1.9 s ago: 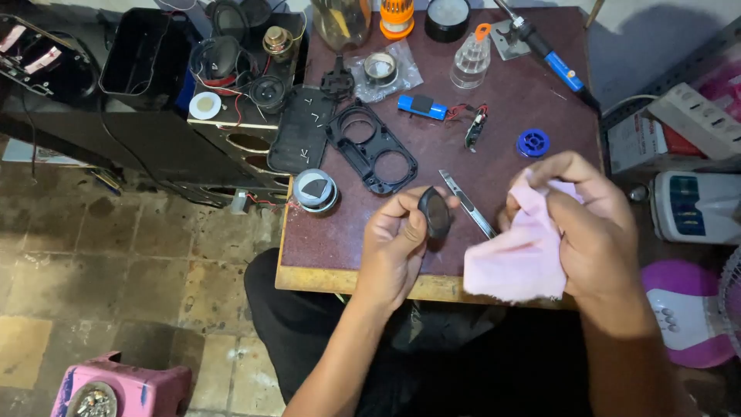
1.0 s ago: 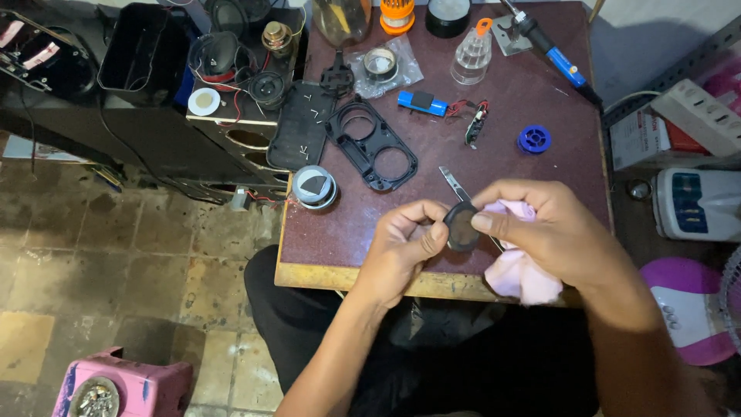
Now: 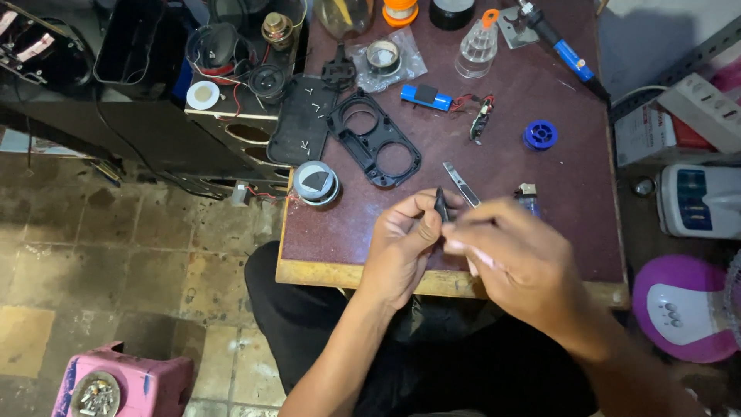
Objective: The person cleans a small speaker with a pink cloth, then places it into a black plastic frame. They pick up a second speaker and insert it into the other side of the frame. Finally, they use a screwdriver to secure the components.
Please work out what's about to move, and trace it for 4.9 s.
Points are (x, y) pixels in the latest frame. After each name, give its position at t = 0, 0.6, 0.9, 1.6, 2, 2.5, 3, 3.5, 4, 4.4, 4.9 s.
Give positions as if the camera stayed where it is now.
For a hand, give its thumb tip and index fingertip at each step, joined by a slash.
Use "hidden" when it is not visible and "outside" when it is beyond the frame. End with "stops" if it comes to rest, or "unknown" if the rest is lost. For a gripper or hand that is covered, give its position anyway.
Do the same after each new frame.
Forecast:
pink cloth: (480, 255) (461, 257) (464, 241) (514, 269) (522, 262) (509, 258) (473, 262) (476, 256) (473, 263) (497, 272) (517, 268)
small round black speaker diaphragm: (442, 208) (442, 207) (443, 205) (465, 202) (465, 218) (449, 209) (440, 210) (441, 207) (438, 206) (462, 208) (467, 222)
left hand: (439, 213)/(446, 224) (441, 211)/(455, 201) (441, 213)/(450, 212) (447, 217)/(449, 215) (453, 228)/(453, 230) (445, 214)/(452, 216) (437, 215)/(442, 221) (436, 209)/(443, 215) (428, 206)/(443, 207) (446, 224)/(450, 223) (448, 216)/(461, 227)
right hand: (455, 241)/(449, 231) (445, 238)/(449, 236) (450, 216)/(450, 208) (474, 207)/(475, 202) (474, 214)/(478, 207) (498, 210)/(491, 191) (469, 236)/(450, 238) (471, 234)/(454, 232) (468, 248)/(450, 251) (472, 216)/(472, 218) (474, 224)/(473, 233)

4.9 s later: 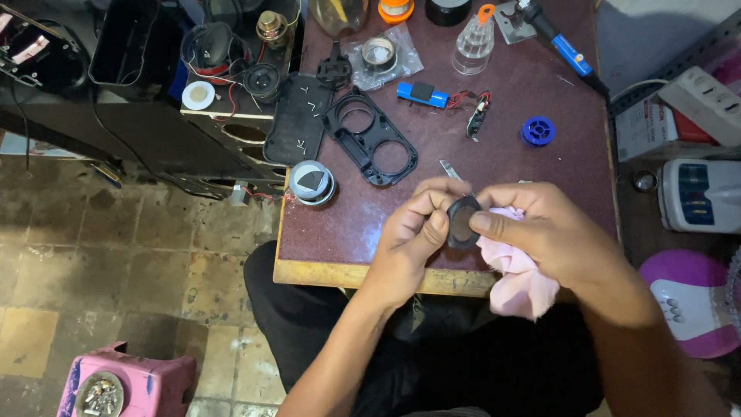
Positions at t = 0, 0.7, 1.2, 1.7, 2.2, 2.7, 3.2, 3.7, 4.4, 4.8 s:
pink cloth: (515, 266) (481, 219) (476, 244) (474, 245) (472, 261) (492, 262) (496, 245) (479, 239) (482, 229) (453, 223)
small round black speaker diaphragm: (463, 221) (452, 207) (441, 205) (441, 207) (445, 203) (465, 206) (460, 206) (454, 192) (445, 193) (437, 183)
left hand: (443, 215)/(457, 225) (444, 202)/(448, 213) (428, 196)/(451, 196) (428, 197)/(444, 205) (423, 200)/(445, 196) (436, 206)/(441, 209) (446, 207)/(453, 217) (438, 198)/(440, 209) (435, 197)/(437, 205) (429, 194)/(433, 191)
right hand: (471, 223)/(470, 232) (465, 200)/(464, 190) (480, 230)/(459, 219) (479, 225)/(455, 221) (459, 245)/(455, 238) (476, 213)/(475, 208) (470, 209)/(480, 184) (483, 197)/(482, 181) (481, 194)/(480, 175) (457, 216)/(435, 201)

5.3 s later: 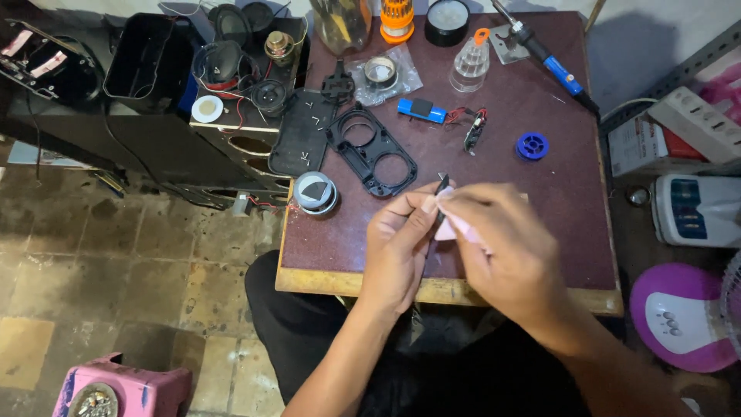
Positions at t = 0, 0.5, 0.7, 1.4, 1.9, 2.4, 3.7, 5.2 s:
pink cloth: (457, 226) (468, 265) (542, 257) (556, 212) stops
small round black speaker diaphragm: (441, 197) (444, 198) (440, 207) (462, 205) (458, 213) (488, 170) (425, 172) (498, 186)
black plastic frame with two round holes: (372, 151) (372, 151) (372, 151) (372, 151) (372, 151) (372, 151) (372, 151) (389, 168)
left hand: (434, 206)/(442, 203) (426, 204)/(432, 207) (414, 197)/(419, 200) (437, 200)/(439, 202) (460, 216)/(454, 212) (435, 209)/(429, 234) (474, 272)/(442, 280) (332, 137)/(401, 109)
right hand: (463, 212)/(443, 202) (449, 235)/(441, 223) (551, 203)/(543, 188) (523, 198)/(519, 169) (478, 216)/(478, 203) (511, 161)/(511, 156) (416, 152)/(420, 141) (506, 178)/(502, 158)

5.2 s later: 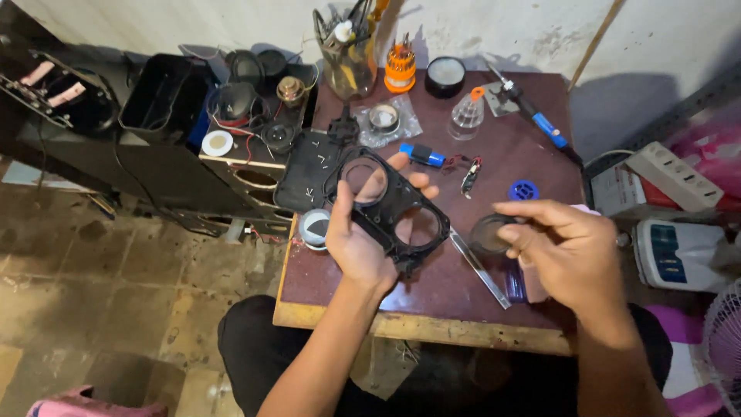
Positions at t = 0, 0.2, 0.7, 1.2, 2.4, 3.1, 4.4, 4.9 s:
small round black speaker diaphragm: (496, 234) (494, 224) (498, 229) (489, 229) (439, 249) (439, 249) (458, 223) (472, 212)
black plastic frame with two round holes: (390, 208) (391, 210) (399, 214) (408, 215) (411, 219) (418, 223) (447, 190) (434, 205)
left hand: (342, 183)/(407, 160) (337, 183)/(405, 164) (353, 186)/(419, 171) (373, 184)/(432, 178) (384, 191)/(438, 185) (388, 196)/(443, 189) (452, 224)/(438, 205) (445, 222)/(452, 192)
right hand: (503, 227)/(499, 208) (507, 222)/(513, 214) (509, 219)/(521, 217) (503, 229)/(517, 225) (455, 252)/(454, 237) (442, 244)/(455, 211) (474, 226)/(476, 215) (475, 225)/(474, 223)

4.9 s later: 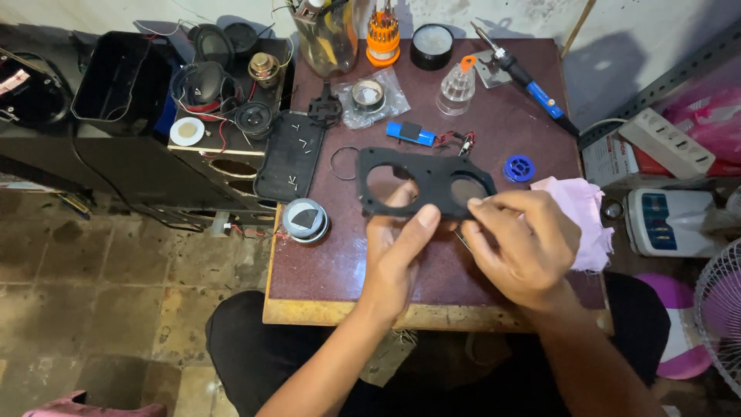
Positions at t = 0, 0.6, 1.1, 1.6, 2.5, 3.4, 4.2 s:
black plastic frame with two round holes: (425, 185) (418, 195) (440, 175) (433, 181) (432, 186) (430, 184) (452, 199)
left hand: (440, 204)/(445, 171) (431, 202)/(430, 169) (419, 188)/(400, 161) (463, 217)/(382, 135) (461, 221)/(411, 153) (458, 216)/(406, 152) (473, 238)/(453, 172)
right hand: (472, 205)/(471, 204) (489, 196)/(479, 183) (510, 181)/(499, 183) (499, 182)/(493, 195) (503, 181)/(479, 189) (499, 180)/(472, 186) (508, 179)/(487, 179)

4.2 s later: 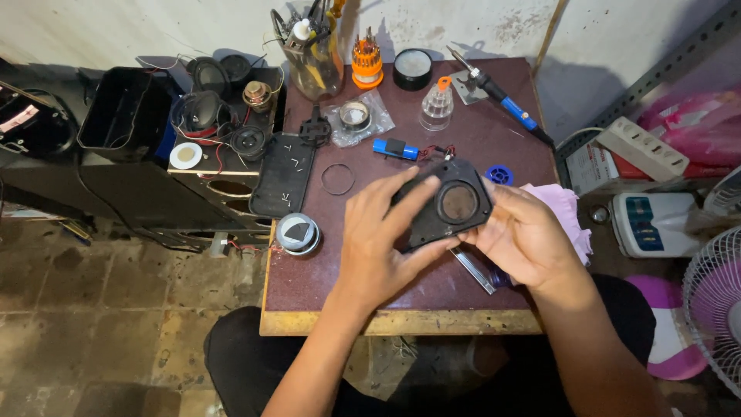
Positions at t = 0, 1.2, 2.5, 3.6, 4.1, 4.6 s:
black plastic frame with two round holes: (434, 206) (445, 236) (440, 234) (443, 217) (428, 205) (429, 205)
left hand: (455, 242)/(431, 181) (421, 204)/(482, 236) (409, 203)/(472, 221) (434, 220)/(444, 181) (455, 229)/(405, 176) (455, 227)/(408, 180)
right hand: (486, 186)/(467, 187) (480, 204)/(479, 189) (484, 197)/(489, 180) (456, 209)/(462, 191) (490, 177)/(449, 180) (487, 178)/(450, 181)

